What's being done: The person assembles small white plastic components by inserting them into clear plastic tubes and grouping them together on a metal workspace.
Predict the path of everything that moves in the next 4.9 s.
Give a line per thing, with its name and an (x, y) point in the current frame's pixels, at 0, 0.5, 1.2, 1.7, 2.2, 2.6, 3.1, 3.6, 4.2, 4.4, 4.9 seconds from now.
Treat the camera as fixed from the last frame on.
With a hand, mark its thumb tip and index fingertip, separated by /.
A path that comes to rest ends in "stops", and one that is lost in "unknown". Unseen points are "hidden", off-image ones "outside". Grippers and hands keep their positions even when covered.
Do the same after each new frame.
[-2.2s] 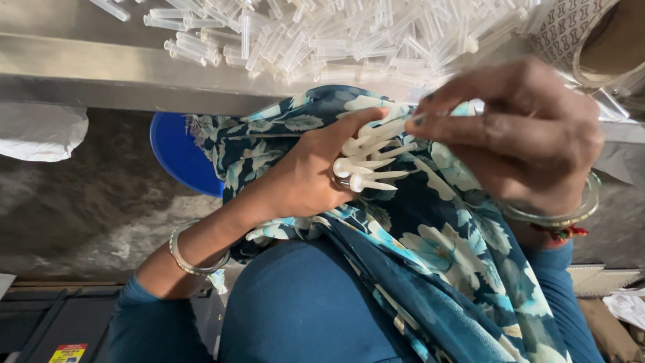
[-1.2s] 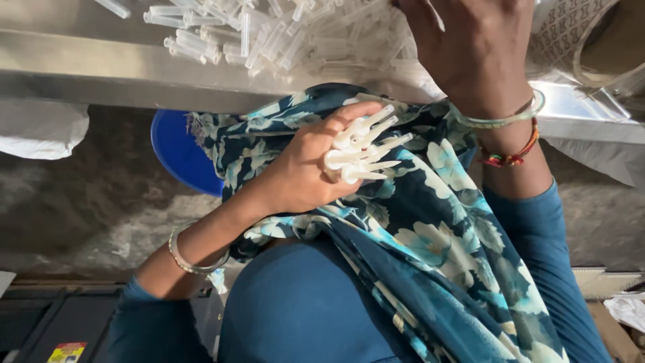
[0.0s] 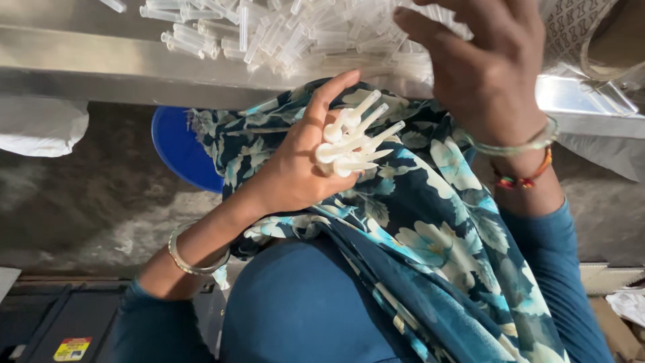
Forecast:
bunch of white plastic nozzles: (351, 141) (348, 140) (348, 137) (359, 148) (329, 132) (338, 127) (338, 127) (349, 141) (343, 137) stops
short clear plastic tube: hidden hidden (402, 138) (385, 161) (356, 139) (366, 136) (367, 136) hidden hidden hidden hidden
short clear plastic tube: hidden hidden hidden hidden hidden hidden (381, 122) (378, 159) (370, 152) stops
left hand: (357, 171)/(354, 74) (356, 176)/(355, 72) (354, 175)/(355, 72) (365, 170)/(362, 77) (345, 168)/(336, 70) (351, 167)/(345, 70) (349, 167)/(345, 66) (362, 175)/(350, 75) (352, 172)/(341, 72) stops
right hand: (432, 52)/(408, 37) (446, 54)/(436, 31) (431, 142)/(426, 136) (407, 167)/(426, 157) (413, 64)/(409, 56) (467, 51)/(461, 36) (395, 133)/(401, 111) (391, 153)/(382, 138) (421, 58)/(412, 44) (418, 61)/(405, 51) (449, 49)/(437, 39)

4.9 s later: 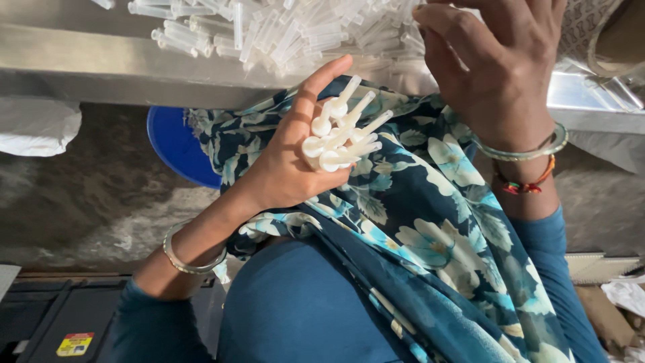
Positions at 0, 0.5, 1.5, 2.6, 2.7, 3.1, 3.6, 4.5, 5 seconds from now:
bunch of white plastic nozzles: (340, 132) (343, 132) (347, 138) (344, 126) (344, 126) (345, 125) (343, 128) (349, 128) (352, 120)
short clear plastic tube: hidden hidden hidden (411, 75) (412, 87) (404, 106) (394, 131) (367, 156) (384, 140)
long clear plastic tube: hidden hidden (426, 73) (460, 32) (442, 34) (449, 17) (460, 134) (402, 182) hidden
left hand: (346, 170)/(340, 67) (348, 168)/(343, 66) (355, 169)/(340, 67) (350, 162)/(334, 59) (350, 163)/(335, 59) (349, 162)/(336, 61) (357, 164)/(331, 56) (366, 154)/(332, 61) (352, 153)/(333, 51)

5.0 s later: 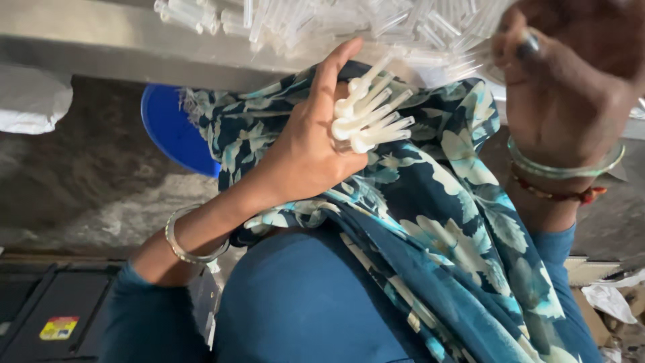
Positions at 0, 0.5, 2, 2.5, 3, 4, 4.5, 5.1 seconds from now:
bunch of white plastic nozzles: (365, 114) (364, 119) (363, 158) (357, 125) outside (305, 92) hidden hidden
left hand: (362, 148)/(351, 42) (364, 155)/(352, 41) (375, 184)/(380, 74) (374, 186)/(391, 57) (177, 57)/outside (356, 157)/outside unknown
right hand: (534, 52)/(542, 25) (439, 61)/(454, 41) (442, 180)/(445, 144) (485, 144)/(481, 69) (449, 107)/(447, 80) (380, 151)/(394, 93) (394, 140)/(377, 119) (376, 153)/(361, 119)

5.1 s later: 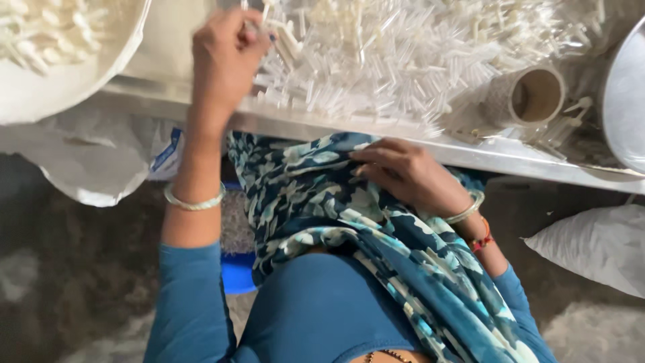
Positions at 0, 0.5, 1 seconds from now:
white plastic nozzle: (264, 20) (309, 35) (326, 23)
left hand: (262, 37)/(252, 29) (325, 54)/(304, 25) (346, 38)/(346, 26)
right hand: (368, 177)/(357, 157) (403, 37)/(393, 17) (357, 65)/(356, 40)

